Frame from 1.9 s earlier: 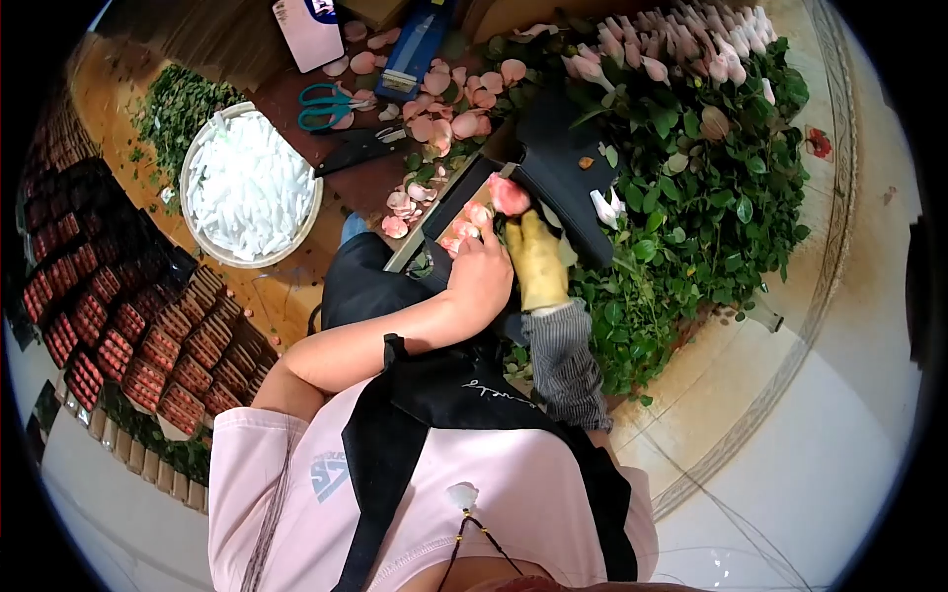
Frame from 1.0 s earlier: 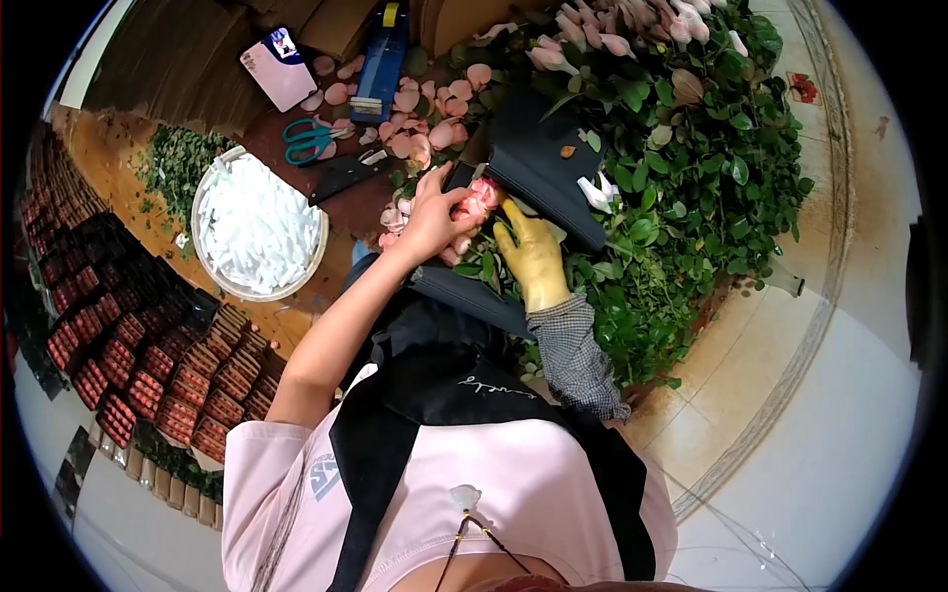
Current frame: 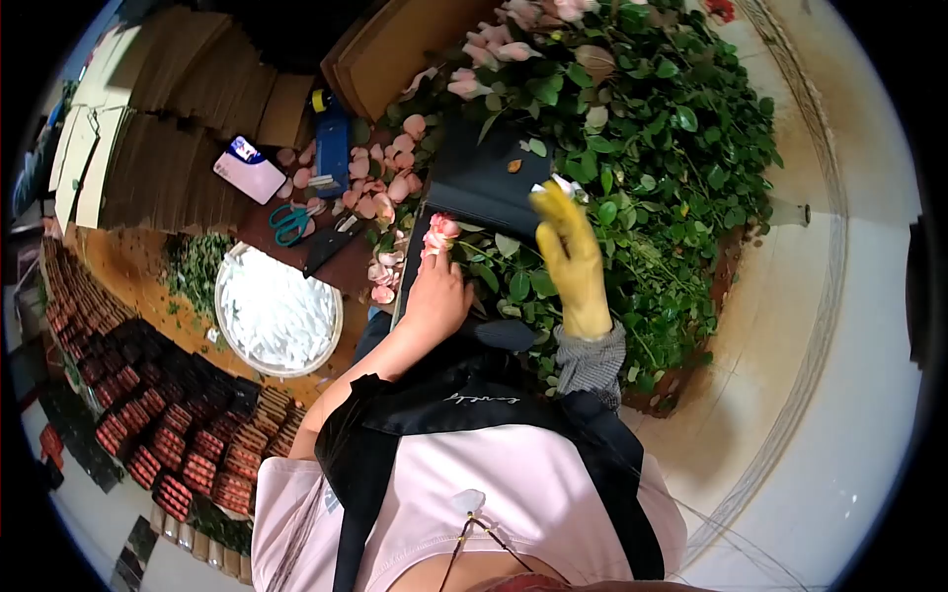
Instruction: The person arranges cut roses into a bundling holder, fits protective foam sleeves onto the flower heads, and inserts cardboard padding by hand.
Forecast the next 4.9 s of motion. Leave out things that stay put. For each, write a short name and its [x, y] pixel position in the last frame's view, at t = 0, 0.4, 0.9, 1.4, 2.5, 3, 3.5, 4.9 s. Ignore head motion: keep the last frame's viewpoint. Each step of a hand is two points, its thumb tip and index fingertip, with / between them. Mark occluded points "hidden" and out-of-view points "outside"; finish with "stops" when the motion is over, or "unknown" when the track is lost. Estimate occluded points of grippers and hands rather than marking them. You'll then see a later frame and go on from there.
black corrugated wrapping sheet: [486, 178] [538, 175] [465, 311] [458, 294] [466, 322] [461, 306] [481, 268] [493, 268]
small brown cardboard pad: hidden hidden hidden [294, 91] [445, 254] [438, 257] [444, 243] [452, 249]
left hand: [470, 288]/[448, 268] [471, 286]/[447, 268] [385, 281]/[381, 267] [300, 109]/[293, 108] [444, 258]/[417, 259] [454, 390]/[465, 369] [452, 290]/[450, 284] [448, 288]/[440, 277]
right hand: [531, 233]/[539, 199] [641, 244]/[644, 206] [470, 277]/[462, 237] [461, 291]/[461, 241] [474, 273]/[478, 245] [454, 295]/[461, 235] [458, 288]/[459, 237] [676, 268]/[677, 257]

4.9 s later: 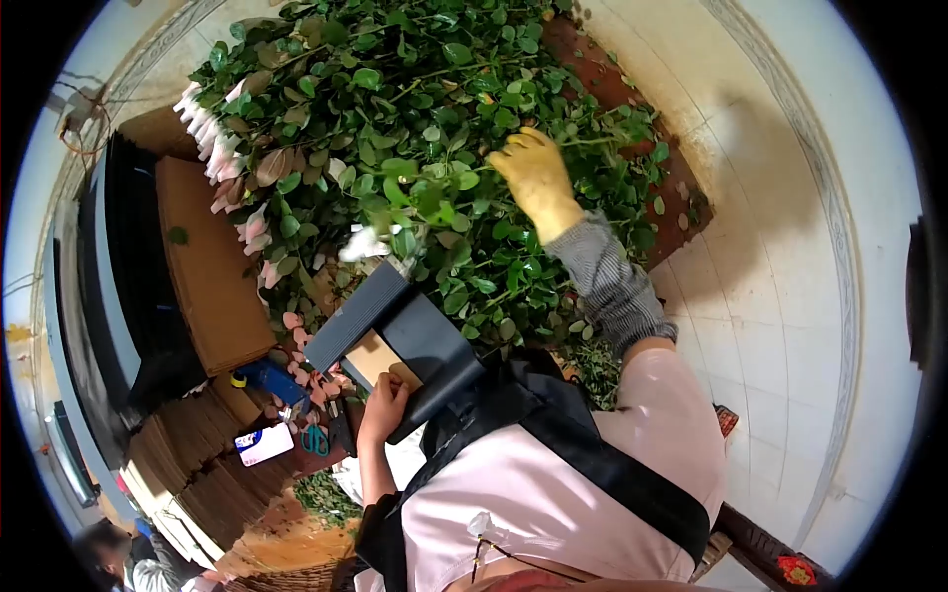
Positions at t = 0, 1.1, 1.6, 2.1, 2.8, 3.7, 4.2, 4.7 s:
leafy rose with white-sleeved bud: [467, 181] [449, 216] [449, 216] hidden hidden hidden hidden hidden
long-stemmed pink rose: hidden hidden hidden [304, 98] [324, 136] [269, 192] [461, 335] [465, 338]
left hand: [405, 385]/[396, 383] [407, 384]/[396, 384] [405, 382]/[395, 382] [404, 383]/[397, 383] [406, 382]/[396, 380] [407, 376]/[397, 374] [367, 379]/[388, 366] [403, 398]/[402, 381]
right hand: [509, 163]/[497, 157] [383, 131]/[377, 120] [356, 146]/[354, 125] [310, 84]/[311, 72] [346, 128]/[340, 104] [311, 179]/[293, 174] [506, 310]/[497, 305] [416, 370]/[403, 345]

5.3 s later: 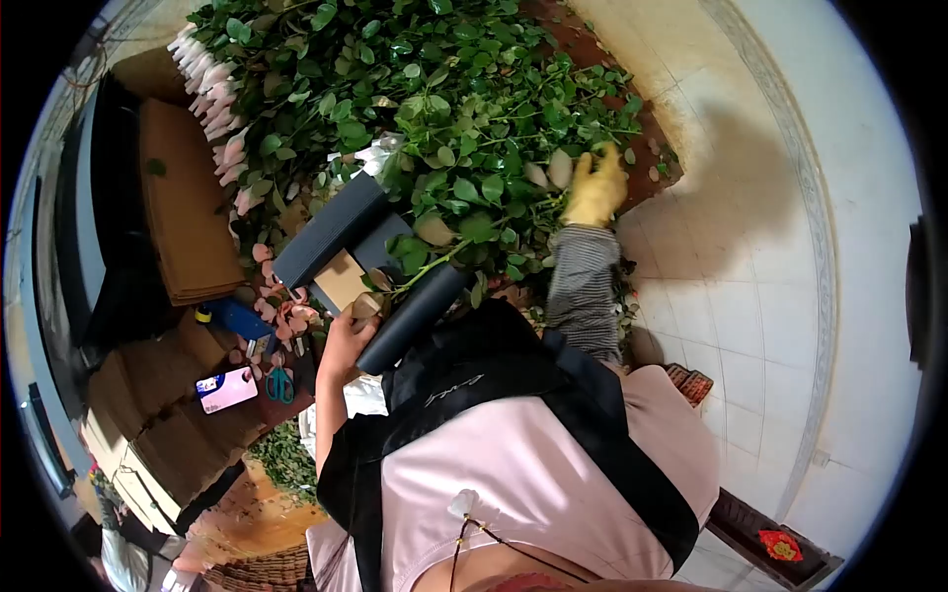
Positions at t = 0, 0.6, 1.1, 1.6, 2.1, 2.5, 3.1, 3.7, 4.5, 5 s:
leafy rose with white-sleeved bud: hidden hidden hidden hidden hidden [336, 97] outside [315, 188] stops
long-stemmed pink rose: hidden hidden hidden hidden hidden hidden hidden hidden [273, 147] [473, 219]
white foam net sleeve: hidden hidden hidden hidden hidden hidden hidden hidden [192, 313] [353, 288]
right hand: [576, 153]/[593, 148] [488, 162]/[495, 143] [445, 129]/[460, 125] [461, 104]/[469, 85] [396, 87]/[387, 70] [350, 88]/[343, 89] outside [329, 125]/[319, 109] [334, 104]/[309, 108] [506, 203]/[501, 208]

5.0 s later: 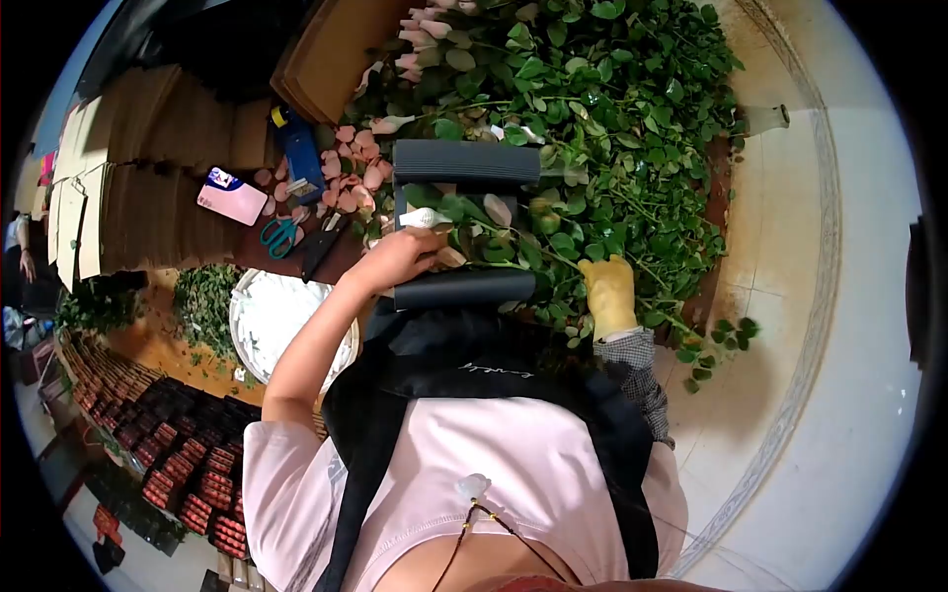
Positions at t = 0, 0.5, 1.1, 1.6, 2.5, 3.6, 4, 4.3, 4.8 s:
long-stemmed pink rose: hidden hidden hidden hidden [507, 77] [546, 235] [545, 241] stops
white foam net sleeve: [424, 219] [439, 240] [436, 247] hidden hidden hidden hidden hidden hidden
white foam net sleeve: hidden hidden hidden hidden [382, 61] [433, 195] hidden hidden hidden
left hand: [435, 261]/[442, 250] [427, 259]/[442, 228] [428, 260]/[430, 230] [441, 244]/[445, 229] [442, 251]/[455, 236] [438, 252]/[437, 242] [436, 248]/[443, 229] [439, 247]/[441, 210] [443, 246]/[439, 213]
right hand: [597, 270]/[590, 269] [611, 274]/[601, 273] [623, 286]/[611, 277] [604, 275]/[598, 265] [541, 85]/[543, 64] [580, 263]/[569, 243] [573, 263]/[562, 243] [597, 89]/[599, 65] [598, 131]/[598, 105]

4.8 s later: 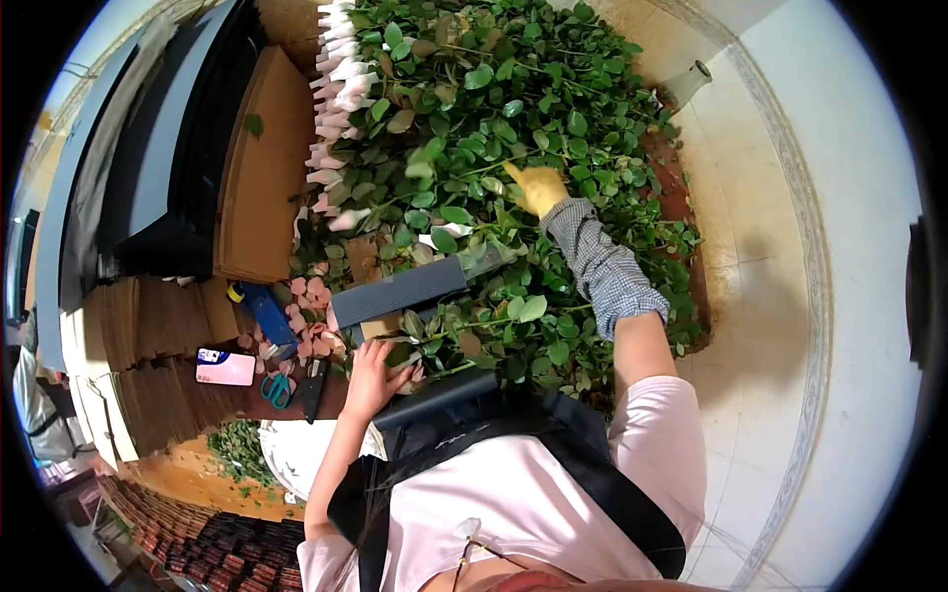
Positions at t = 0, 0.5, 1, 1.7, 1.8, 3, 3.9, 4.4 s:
long-stemmed pink rose: [481, 172] [460, 166] [739, 177] [494, 320] [499, 320] [509, 315] stops
long-stemmed pink rose: hidden hidden hidden hidden hidden [494, 155] [552, 136] [509, 140]
left hand: [408, 369]/[393, 342] [406, 369]/[393, 340] [407, 369]/[395, 339] [405, 369]/[387, 357] [406, 369]/[386, 364] [409, 369]/[390, 345] stops
right hand: [519, 195]/[510, 168] [473, 173]/[472, 157] [740, 187]/[745, 170] [525, 311]/[524, 307] [536, 317]/[533, 317] [493, 173]/[500, 150] [623, 156]/[619, 151] [536, 154]/[534, 128]

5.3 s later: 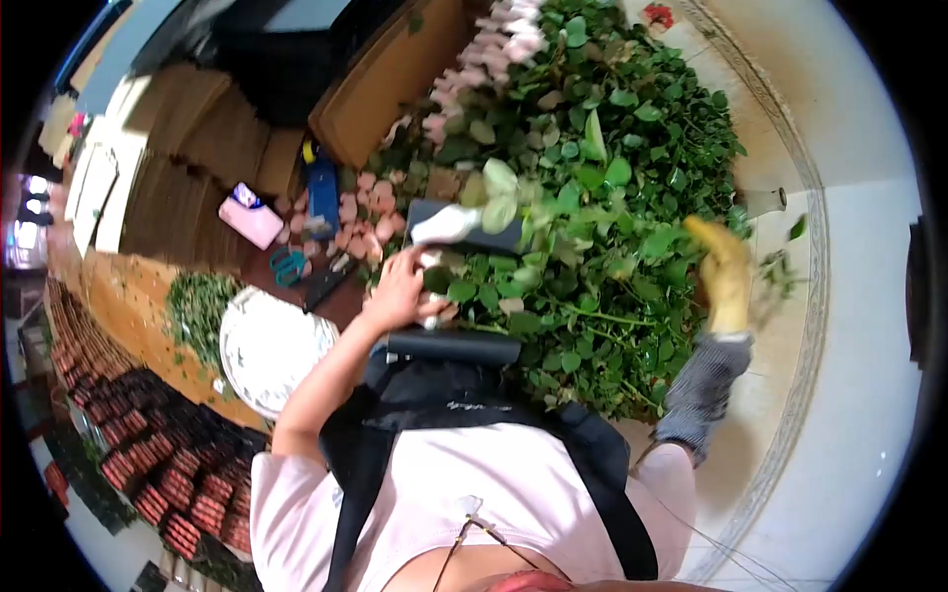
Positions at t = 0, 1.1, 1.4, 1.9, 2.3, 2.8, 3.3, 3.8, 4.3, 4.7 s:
long-stemmed pink rose: [607, 222] [542, 288] [553, 289] [543, 269] stops
white foam net sleeve: [439, 299] [439, 299] [439, 299] [419, 299] hidden hidden hidden hidden hidden hidden
white foam net sleeve: hidden hidden hidden hidden [429, 294] [428, 295] [419, 289] [340, 281] hidden hidden
white foam net sleeve: [430, 259] [430, 259] [430, 259] [430, 259] [430, 259] [430, 259] [430, 259] [430, 259] [434, 268] [396, 251]
left hand: [439, 304]/[435, 267] [441, 303]/[436, 270] [438, 306]/[432, 271] [403, 299]/[403, 301] [419, 316]/[409, 313] [406, 290]/[389, 289] [419, 278]/[415, 300] [354, 270]/[347, 273] [432, 273]/[421, 266] [379, 254]/[382, 258]
right hand: [713, 245]/[690, 221] [566, 308]/[569, 293] [579, 326]/[595, 292] [435, 326]/[418, 309] [454, 318]/[463, 310] [449, 302]/[462, 293] [445, 303]/[456, 293] [440, 294]/[447, 277] [452, 289]/[464, 276] [460, 286]/[467, 275]

